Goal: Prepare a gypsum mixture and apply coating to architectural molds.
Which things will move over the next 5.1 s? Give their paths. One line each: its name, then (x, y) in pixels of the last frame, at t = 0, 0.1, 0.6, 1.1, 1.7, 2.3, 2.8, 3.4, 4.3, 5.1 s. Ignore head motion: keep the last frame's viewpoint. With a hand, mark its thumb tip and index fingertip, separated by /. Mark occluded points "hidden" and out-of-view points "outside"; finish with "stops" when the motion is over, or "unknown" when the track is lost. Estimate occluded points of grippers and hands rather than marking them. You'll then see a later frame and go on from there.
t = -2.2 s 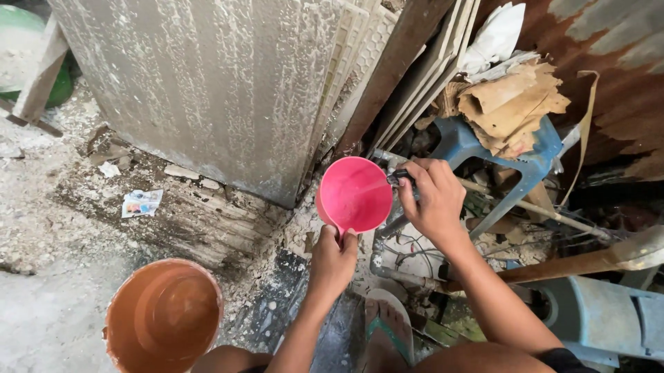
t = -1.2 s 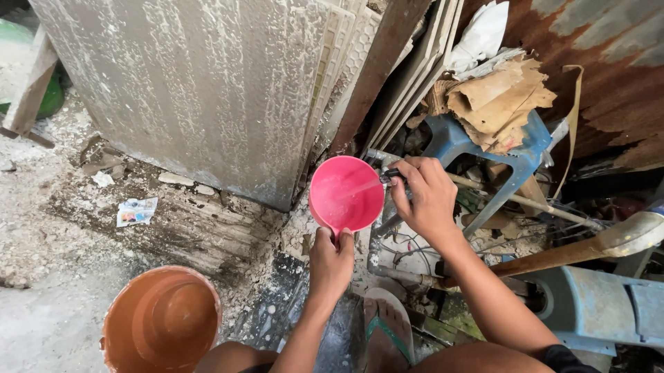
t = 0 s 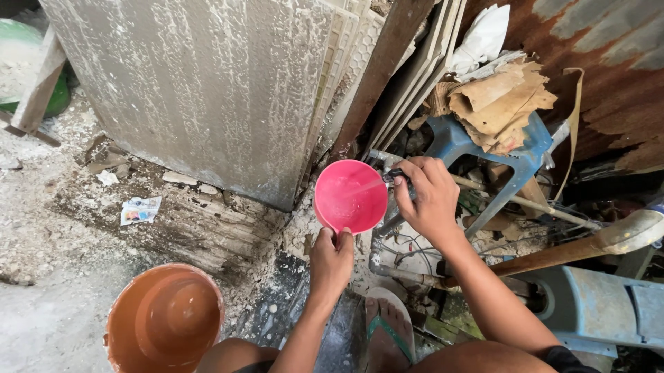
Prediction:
pink plastic water dipper: (351, 197) (351, 197) (352, 198) (354, 198) (346, 201) (177, 308) outside (128, 288) outside outside
black tap handle: (395, 174) (396, 174) (397, 175) (401, 181) (412, 184) (412, 184) (412, 184) (412, 184) (412, 184) hidden
left hand: (350, 233)/(348, 248) (351, 233)/(349, 248) (350, 234)/(349, 249) (352, 235)/(351, 249) (342, 239)/(339, 254) (198, 346)/(199, 358) outside (185, 318)/(156, 314) outside (155, 353)/(153, 362)
right hand: (399, 175)/(396, 164) (399, 176)/(395, 165) (401, 176)/(396, 167) (405, 181)/(396, 176) (415, 198)/(412, 199) (270, 301)/(255, 299) (222, 330)/(214, 322) (279, 286)/(268, 277) (342, 245)/(325, 235) (234, 304)/(241, 301)

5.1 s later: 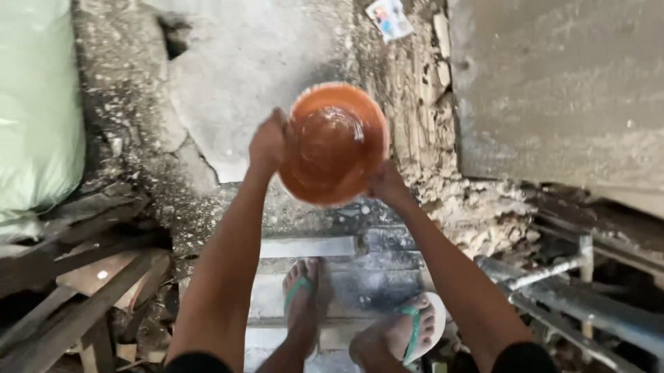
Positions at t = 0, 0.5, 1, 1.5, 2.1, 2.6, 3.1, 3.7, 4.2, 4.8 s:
orange plastic mixing bucket: (332, 144) outside hidden hidden hidden hidden hidden hidden hidden hidden
left hand: (295, 137)/(283, 136) outside unknown
right hand: (365, 178)/(367, 180) outside unknown

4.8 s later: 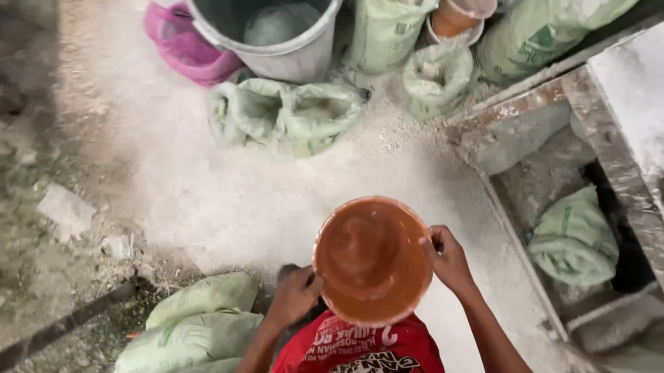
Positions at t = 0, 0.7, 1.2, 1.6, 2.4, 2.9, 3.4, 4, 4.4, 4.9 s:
orange plastic mixing bucket: (372, 260) (368, 169) (341, 144) stops
left hand: (323, 274)/(324, 282) (347, 178)/(343, 185) (321, 175)/(323, 175) (315, 109)/(306, 96) (306, 98)/(306, 95) (307, 102)/(308, 97) stops
right hand: (421, 243)/(423, 239) (395, 170)/(399, 170) (379, 126)/(386, 125) (333, 115)/(336, 113) (333, 130)/(340, 130) (322, 133)/(330, 132) (329, 135)/(339, 134) (335, 117)/(336, 118) (329, 136)/(329, 140) (326, 117)/(318, 114)

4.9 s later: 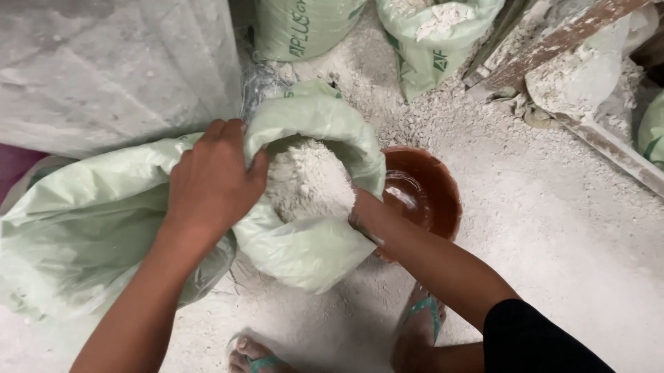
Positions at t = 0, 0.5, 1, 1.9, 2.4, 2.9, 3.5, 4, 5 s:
open green sack of gypsum powder: (308, 190) (308, 195) (312, 195) (313, 196) (305, 198) (313, 202) (305, 195) (333, 184) (319, 192)
left hand: (260, 155)/(240, 139) (286, 139)/(253, 116) (283, 148)/(238, 117) (267, 150)/(247, 133) (275, 146)/(250, 125) (286, 149)/(255, 126) (247, 175)/(226, 126) (287, 169)/(269, 137) (278, 157)/(264, 123)
right hand: (318, 164)/(289, 168) (426, 170)/(401, 159) (419, 186)/(402, 168) (312, 201)/(302, 198) (380, 148)/(356, 162) (431, 182)/(406, 183) (406, 169)/(401, 162) (321, 186)/(317, 158) (344, 174)/(332, 184)

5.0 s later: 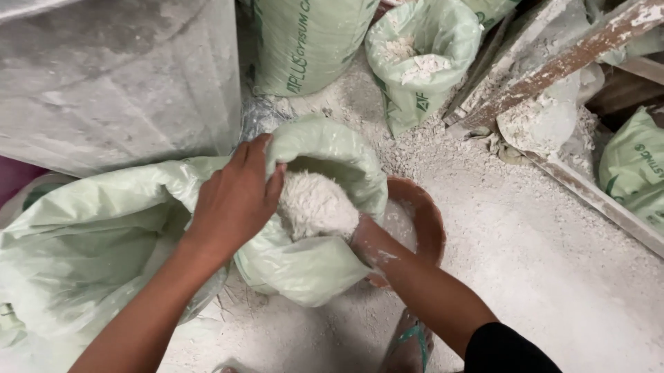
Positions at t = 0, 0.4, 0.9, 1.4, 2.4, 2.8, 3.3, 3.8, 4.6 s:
left hand: (277, 169)/(265, 139) (273, 163)/(258, 137) (274, 167)/(250, 142) (273, 174)/(258, 178) (275, 164)/(254, 173) (272, 165)/(250, 170) (277, 169)/(258, 174) (266, 172)/(250, 176) (267, 167)/(247, 174)
right hand: (334, 193)/(322, 203) (422, 174)/(415, 193) (429, 201)/(423, 203) (286, 197)/(281, 193) (332, 156)/(292, 174) (395, 199)/(375, 208) (362, 197)/(358, 185) (291, 238)/(297, 233) (389, 182)/(384, 185)

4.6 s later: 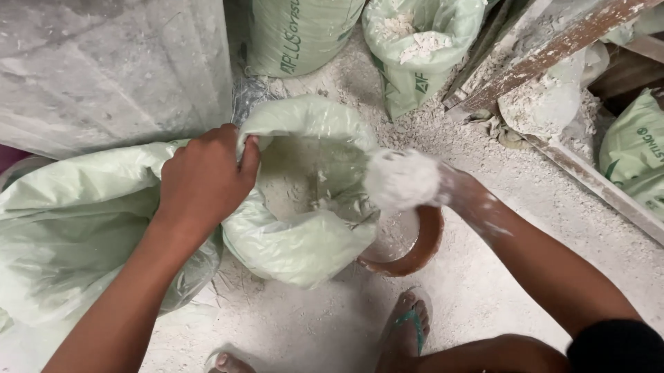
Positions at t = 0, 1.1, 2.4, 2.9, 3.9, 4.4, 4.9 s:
orange plastic mixing bucket: (400, 230) (400, 230) (408, 226) (397, 217) outside hidden hidden
open green sack of gypsum powder: (301, 190) (298, 189) (257, 177) stops
left hand: (253, 146)/(232, 154) (256, 149)/(237, 150) (366, 262)/(366, 237) (349, 273)/(340, 245) unknown
right hand: (382, 164)/(377, 168) (355, 180)/(348, 172) (398, 205)/(390, 190) (388, 238)/(389, 225) outside unknown

